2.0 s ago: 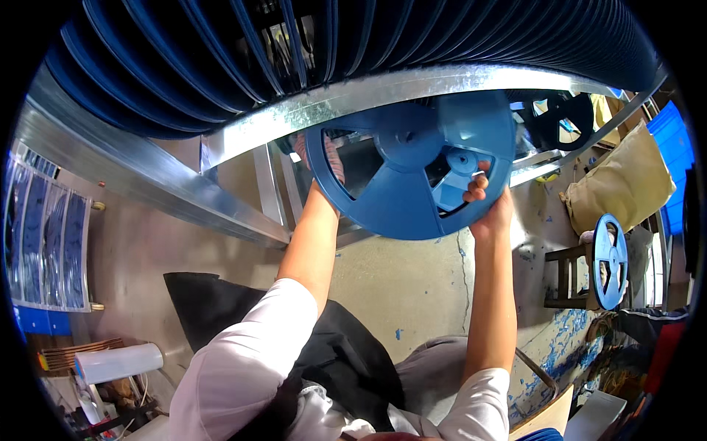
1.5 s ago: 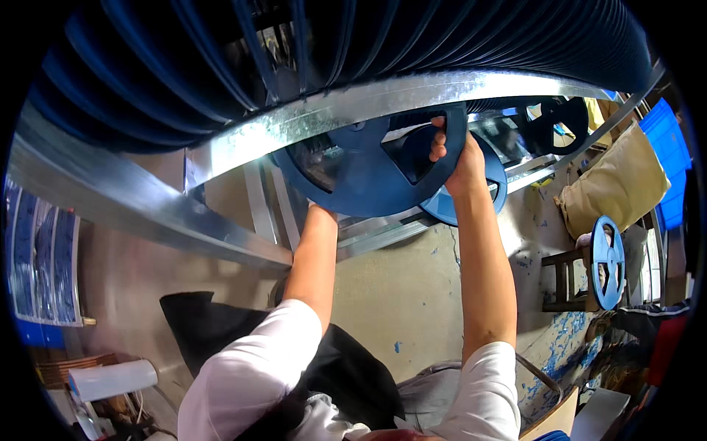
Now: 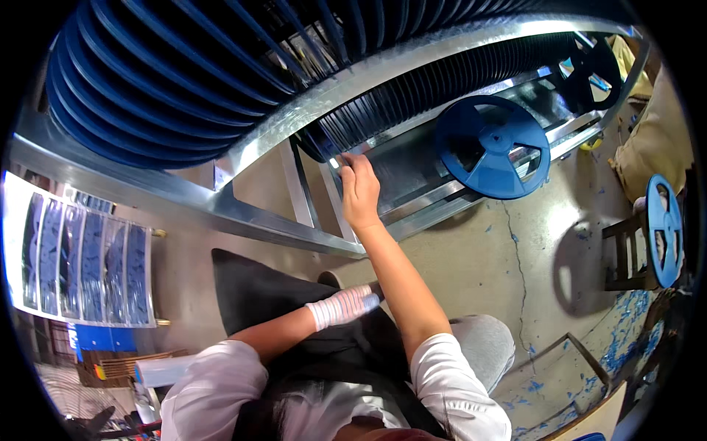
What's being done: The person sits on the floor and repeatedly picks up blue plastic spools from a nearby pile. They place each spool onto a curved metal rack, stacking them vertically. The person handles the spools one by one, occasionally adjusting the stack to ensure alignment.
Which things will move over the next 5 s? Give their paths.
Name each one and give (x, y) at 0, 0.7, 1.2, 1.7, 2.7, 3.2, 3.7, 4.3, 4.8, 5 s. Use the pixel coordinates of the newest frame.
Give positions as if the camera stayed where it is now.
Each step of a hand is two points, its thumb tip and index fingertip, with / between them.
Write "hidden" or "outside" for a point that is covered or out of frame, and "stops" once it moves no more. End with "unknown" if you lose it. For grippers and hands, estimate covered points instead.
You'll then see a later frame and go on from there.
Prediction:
blue plastic spool: (494, 143) (494, 143) (494, 143) (494, 143) (494, 143) (494, 143) (494, 143) (494, 143) (503, 146) (539, 155)
left hand: (377, 301)/(382, 293) (394, 341)/(410, 334) (387, 347)/(398, 344) (390, 309)/(406, 322) (377, 325)/(398, 331) (382, 339)/(393, 331) (400, 331)/(410, 330) (371, 336)/(389, 324) (381, 333)/(397, 319) (389, 327)/(404, 311)
right hand: (342, 168)/(341, 159) (324, 180)/(324, 149) (324, 162)/(317, 140) (311, 140)/(315, 139) (319, 150)/(326, 146) (371, 174)/(376, 171) (333, 162)/(352, 128) (509, 201)/(520, 217) (519, 195)/(520, 194) (542, 229)/(544, 226)

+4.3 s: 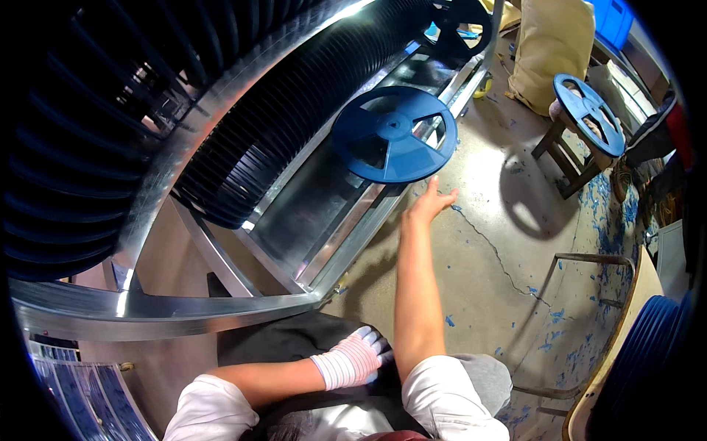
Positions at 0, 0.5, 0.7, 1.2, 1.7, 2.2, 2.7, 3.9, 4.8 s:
blue plastic spool: (394, 130) (405, 129) (442, 119) (483, 130) (497, 166) (547, 106) (543, 47) (455, 28) (434, 29)
left hand: (374, 373)/(384, 353) (382, 364)/(389, 343) (386, 355)/(391, 332) (383, 291)/(387, 256) (329, 254)/(324, 231) (324, 220)/(323, 217) (488, 87)/(476, 84) (464, 26)/(469, 31) (439, 18)/(444, 24)
right hand: (435, 176)/(452, 186) (441, 166)/(441, 164) (478, 183)/(480, 180) (526, 170)/(523, 159) (542, 222)/(523, 207) (599, 173)/(575, 163) (584, 53)/(563, 59) (495, 135)/(481, 124) (490, 142)/(477, 133)

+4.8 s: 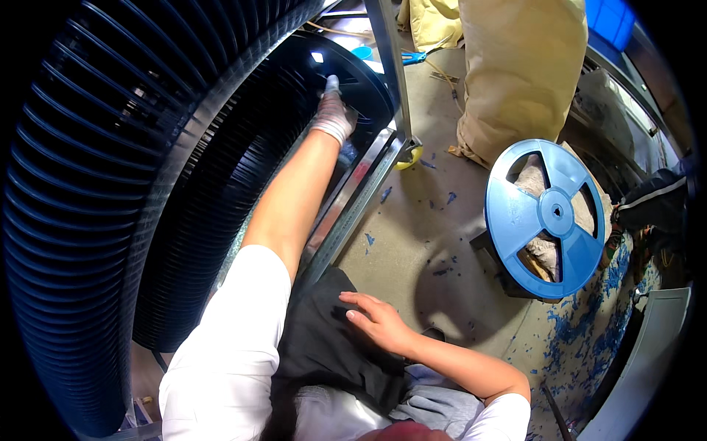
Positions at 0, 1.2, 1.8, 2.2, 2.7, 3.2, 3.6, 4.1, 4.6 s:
blue plastic spool: (340, 90) (339, 92) (373, 129) (345, 251) (342, 275) (379, 290) (381, 285) (423, 285) (418, 277)
blue plastic spool: (344, 88) (344, 88) (344, 88) (344, 88) (344, 88) (344, 88) (341, 82) (356, 110) (377, 275)
left hand: (337, 81)/(350, 82) (357, 60)/(329, 71) (330, 99)/(340, 90) (289, 241)/(321, 237) (254, 230)/(276, 234) (347, 92)/(353, 98) (386, 76)/(375, 82) (422, 145)/(399, 133) (404, 364)/(396, 332)
right hand: (350, 315)/(343, 296) (351, 314)/(347, 301) (378, 293)/(371, 286) (434, 287)/(434, 285) (501, 246)/(468, 227) (472, 259)/(450, 275) (465, 264)/(449, 273) (487, 270)/(472, 270) (448, 307)/(447, 280)

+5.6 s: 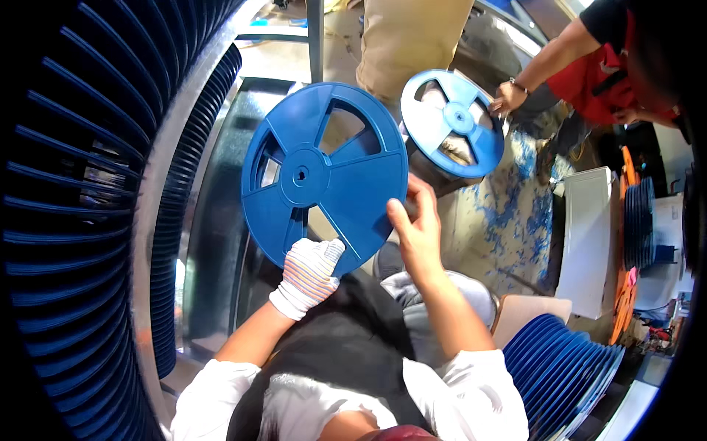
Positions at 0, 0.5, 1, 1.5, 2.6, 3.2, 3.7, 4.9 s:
blue plastic spool: (326, 179) (324, 227) stops
blue plastic spool: (315, 178) (317, 224) stops
left hand: (333, 264)/(340, 245) (332, 295)/(337, 279) (331, 299)/(337, 282) (333, 298)/(335, 280) (335, 297)/(338, 281) stops
right hand: (388, 203)/(404, 177) (378, 211)/(389, 191) (378, 210)/(383, 199) (375, 205)/(383, 197) (379, 205)/(385, 204) (377, 205)/(384, 201) (376, 204)/(383, 198) (399, 201)/(402, 201)

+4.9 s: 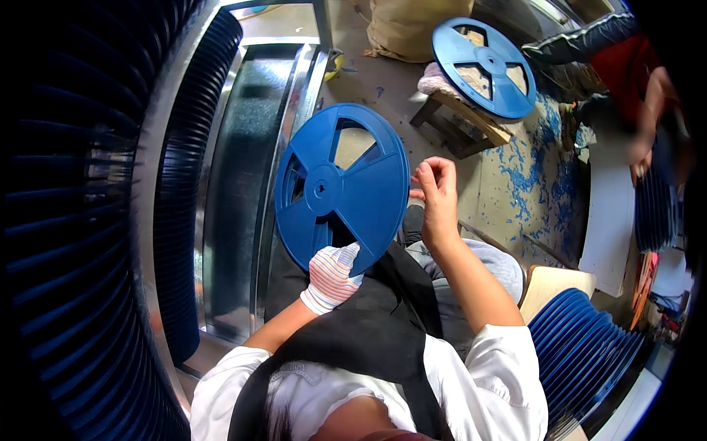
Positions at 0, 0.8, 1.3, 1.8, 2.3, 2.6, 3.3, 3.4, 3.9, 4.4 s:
blue plastic spool: (340, 190) (330, 175) (323, 122) (304, 22) (282, 16) (293, 13) (293, 14) (295, 14) (285, 19) (292, 15)
blue plastic spool: (331, 190) (317, 176) (305, 122) (297, 25) (277, 19) (287, 16) (288, 18) (289, 17) (280, 22) (286, 19)
left hand: (361, 263)/(359, 245) (343, 199)/(287, 151) (334, 133)/(336, 125) (322, 26)/(278, 40) (295, 16)/(267, 28) (303, 12)/(264, 29) (302, 15)/(271, 28) (300, 16)/(280, 23) (292, 18)/(291, 19) (294, 14)/(292, 17)
right hand: (423, 162)/(425, 162) (358, 204)/(355, 196) (421, 136)/(419, 101) (370, 266)/(358, 202) (377, 268)/(363, 204) (372, 269)/(358, 206) (375, 271)/(357, 211) unknown

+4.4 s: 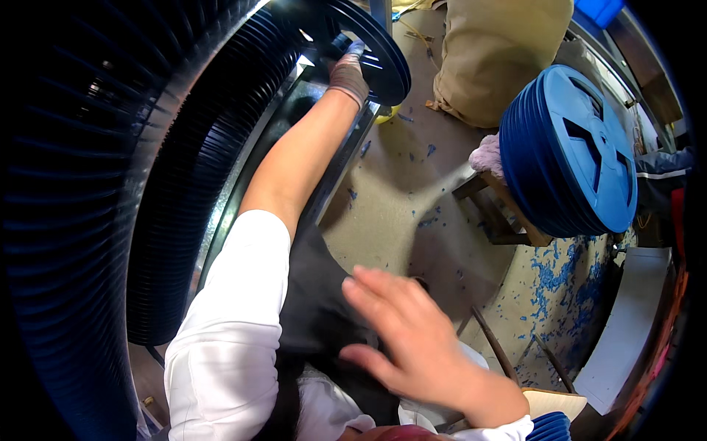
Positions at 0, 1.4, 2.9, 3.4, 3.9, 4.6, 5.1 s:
blue plastic spool: (353, 46) (321, 44) (333, 37) stops
blue plastic spool: (346, 50) (316, 49) (328, 42) stops
stack of blue plastic spools: (578, 149) (578, 149) (578, 149) (578, 149) (580, 142) (578, 141) (581, 165)
left hand: (358, 45)/(356, 47) (313, 49)/(323, 60) (340, 102)/(349, 104) (398, 150)/(406, 146) (410, 170)/(413, 162) (409, 168)/(410, 160) (421, 184)/(424, 177)
right hand: (353, 349)/(356, 287) (336, 134)/(356, 115) (384, 162)/(395, 142) (549, 169)/(568, 160) (520, 110)/(549, 113) (499, 126)/(520, 126) (513, 194)/(528, 191)

